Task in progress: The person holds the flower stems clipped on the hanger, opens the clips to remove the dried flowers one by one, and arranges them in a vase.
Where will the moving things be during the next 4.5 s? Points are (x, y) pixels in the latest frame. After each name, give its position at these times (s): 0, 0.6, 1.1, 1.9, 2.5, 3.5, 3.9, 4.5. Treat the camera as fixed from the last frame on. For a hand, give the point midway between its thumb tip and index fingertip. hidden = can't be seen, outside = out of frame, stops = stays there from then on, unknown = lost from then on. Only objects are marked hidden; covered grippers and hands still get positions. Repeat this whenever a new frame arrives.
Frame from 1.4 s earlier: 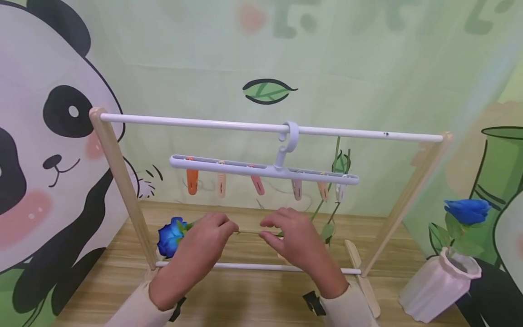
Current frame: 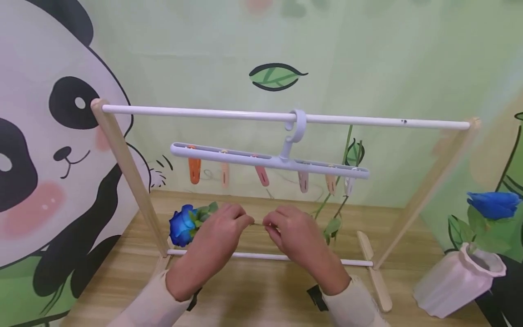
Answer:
blue rose with green stem: (195, 220) (193, 221) (205, 209) (234, 188) (277, 172) (327, 164) (351, 162) (378, 159)
left hand: (247, 222) (254, 224) (260, 230) (273, 228) (282, 223) (300, 212) (304, 209) (308, 206)
right hand: (262, 220) (263, 220) (271, 217) (288, 214) (306, 212) (330, 213) (346, 213) (361, 213)

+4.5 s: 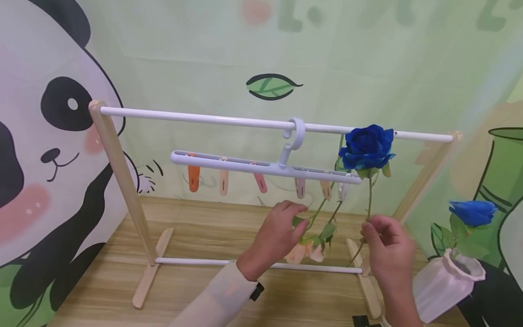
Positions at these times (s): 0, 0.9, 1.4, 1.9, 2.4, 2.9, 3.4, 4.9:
blue rose with green stem: (369, 167) (399, 164) (425, 161) (446, 161) (487, 157) (509, 155) outside (501, 187)
large peach rose with leaves: (302, 238) (302, 241) (302, 242) (304, 243) (302, 246) (300, 246) (296, 248) (293, 250)
left hand: (302, 212) (308, 208) (310, 207) (314, 206) (313, 205) (313, 205) (311, 207) (310, 210)
right hand: (353, 219) (376, 216) (395, 214) (412, 214) (443, 215) (467, 212) (483, 214) (463, 238)

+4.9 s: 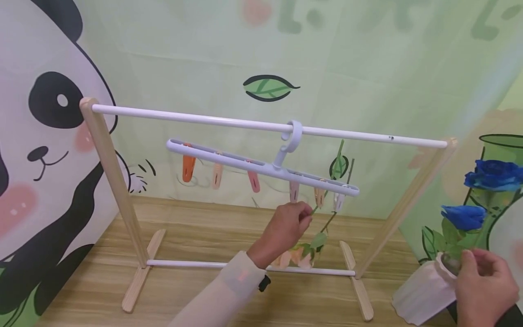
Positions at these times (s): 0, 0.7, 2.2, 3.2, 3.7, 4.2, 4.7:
blue rose with green stem: (492, 193) (488, 191) (436, 215) stops
right hand: (454, 241) (451, 243) (403, 227) (345, 213) (326, 204) (316, 195) (312, 187)

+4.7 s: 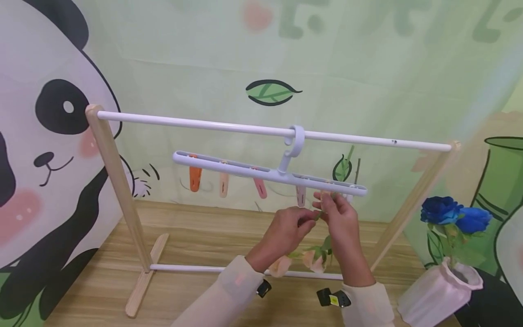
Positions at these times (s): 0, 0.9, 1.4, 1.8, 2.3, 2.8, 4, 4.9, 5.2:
large peach rose with leaves: (286, 259) (285, 260) (281, 263) (278, 267) (273, 270) (266, 273) (247, 269) (227, 252) (211, 248)
left hand: (310, 217) (310, 220) (308, 222) (306, 226) (304, 230) (300, 232) (283, 238) (268, 241) (261, 243)

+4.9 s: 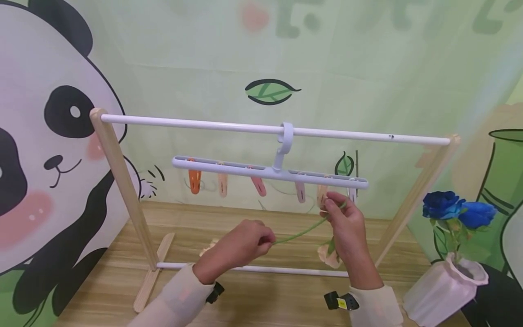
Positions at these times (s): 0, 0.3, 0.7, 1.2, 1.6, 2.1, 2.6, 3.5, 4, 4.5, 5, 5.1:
large peach rose with leaves: (229, 250) (214, 245) (211, 243) (211, 241) (215, 239) (218, 239) (217, 236) (218, 236) (224, 229) (232, 221) (236, 216) (237, 215)
left hand: (269, 239) (263, 240) (259, 242) (260, 240) (262, 238) (262, 238) (260, 236) (263, 237) (269, 231) (278, 227) (285, 225) (287, 225)
right hand: (318, 195) (316, 198) (313, 207) (305, 217) (293, 226) (279, 236) (274, 238) (271, 238) (276, 237) (280, 234) (283, 230) (284, 230)

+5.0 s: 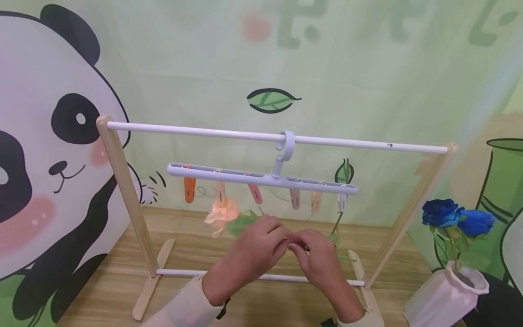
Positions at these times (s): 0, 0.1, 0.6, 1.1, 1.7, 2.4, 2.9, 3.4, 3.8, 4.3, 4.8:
large peach rose with leaves: (237, 222) (238, 221) (244, 224) (259, 229) (272, 223) (293, 227) (325, 217) (354, 205) (368, 201) (389, 197) (408, 193)
left hand: (286, 231) (288, 231) (299, 246) (305, 270) (304, 267) (303, 262) (299, 250) (303, 244) (303, 240) (306, 240) (312, 242)
right hand: (284, 236) (285, 236) (292, 236) (300, 238) (309, 238) (320, 243) (330, 241) (346, 239) (356, 237) (367, 236) (379, 232)

